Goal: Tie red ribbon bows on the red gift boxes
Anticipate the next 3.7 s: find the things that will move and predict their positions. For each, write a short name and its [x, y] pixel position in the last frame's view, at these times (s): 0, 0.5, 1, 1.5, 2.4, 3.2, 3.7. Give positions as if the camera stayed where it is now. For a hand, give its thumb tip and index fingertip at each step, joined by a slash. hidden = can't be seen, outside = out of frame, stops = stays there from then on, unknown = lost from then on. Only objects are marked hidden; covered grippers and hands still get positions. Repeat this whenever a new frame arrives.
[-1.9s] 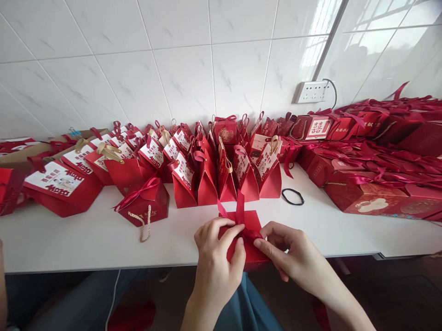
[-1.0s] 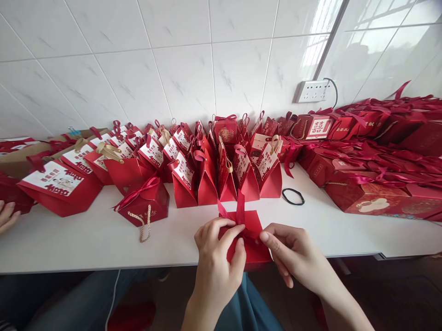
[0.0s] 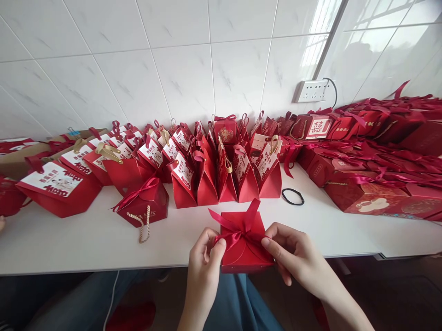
red gift box with satin bow: [244, 242] [244, 240] [244, 240] [242, 239] [243, 238] [246, 249] [256, 249]
left hand: [222, 235]/[215, 254] [220, 236]/[219, 254] [221, 238]/[214, 261] [224, 241]/[223, 255] [220, 238]/[221, 245] [228, 251]/[221, 266] [235, 262]/[257, 236]
right hand: [259, 234]/[267, 252] [262, 224]/[267, 244] [259, 230]/[284, 258] [257, 225]/[276, 250] [267, 221]/[277, 244] [231, 215]/[231, 225] [248, 212]/[249, 215]

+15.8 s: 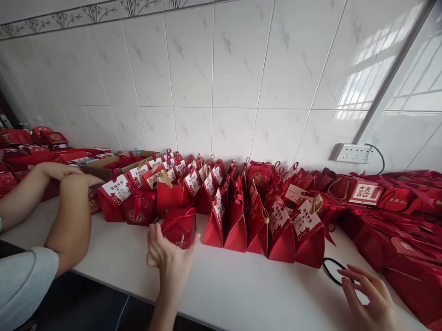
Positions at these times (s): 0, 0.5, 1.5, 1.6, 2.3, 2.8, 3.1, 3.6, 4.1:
red gift box with ribbon and gold rope handle: [180, 228] [223, 276] [315, 314] [306, 298] [292, 302] [285, 265] [277, 271] [293, 317] [290, 313]
left hand: [194, 233]/[155, 224] [231, 298]/[189, 265] outside/[280, 318] outside/[272, 320] unknown
right hand: [342, 276]/[336, 273] [338, 280]/[332, 277] outside/[352, 294] [336, 330]/[349, 290] [366, 307]/outside [412, 313]/[401, 307] outside/[291, 275] outside/[296, 291] [296, 290]/[290, 303]

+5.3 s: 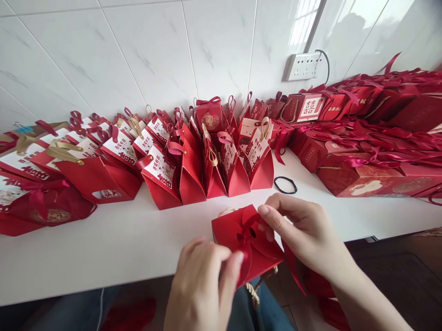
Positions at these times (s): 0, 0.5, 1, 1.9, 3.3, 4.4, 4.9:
red gift box with ribbon and gold rope handle: [246, 244] [227, 257] [228, 260] [232, 258] [231, 253] stops
left hand: [227, 252]/[228, 270] [211, 210]/[213, 216] [212, 212]/[214, 217] [215, 246]/[197, 271] [197, 246]/[186, 270] stops
right hand: [259, 208]/[273, 235] [264, 286]/[288, 315] unknown

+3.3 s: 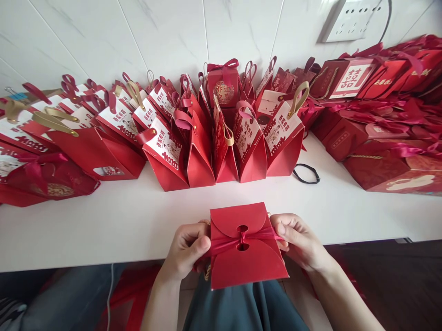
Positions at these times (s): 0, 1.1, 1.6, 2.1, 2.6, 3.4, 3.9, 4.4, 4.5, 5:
red gift box with ribbon and gold rope handle: [245, 245] [245, 245] [245, 245] [245, 245] [245, 246] [245, 242] [233, 219] [242, 237] [245, 244] [252, 252]
right hand: [274, 224]/[288, 247] [276, 225]/[290, 250] [276, 225]/[290, 251] [276, 226]/[290, 250] [276, 226]/[290, 250] [271, 228]/[279, 251] [274, 230]/[271, 238] [281, 224]/[285, 238] [284, 222]/[295, 245] [259, 242]/[256, 257]

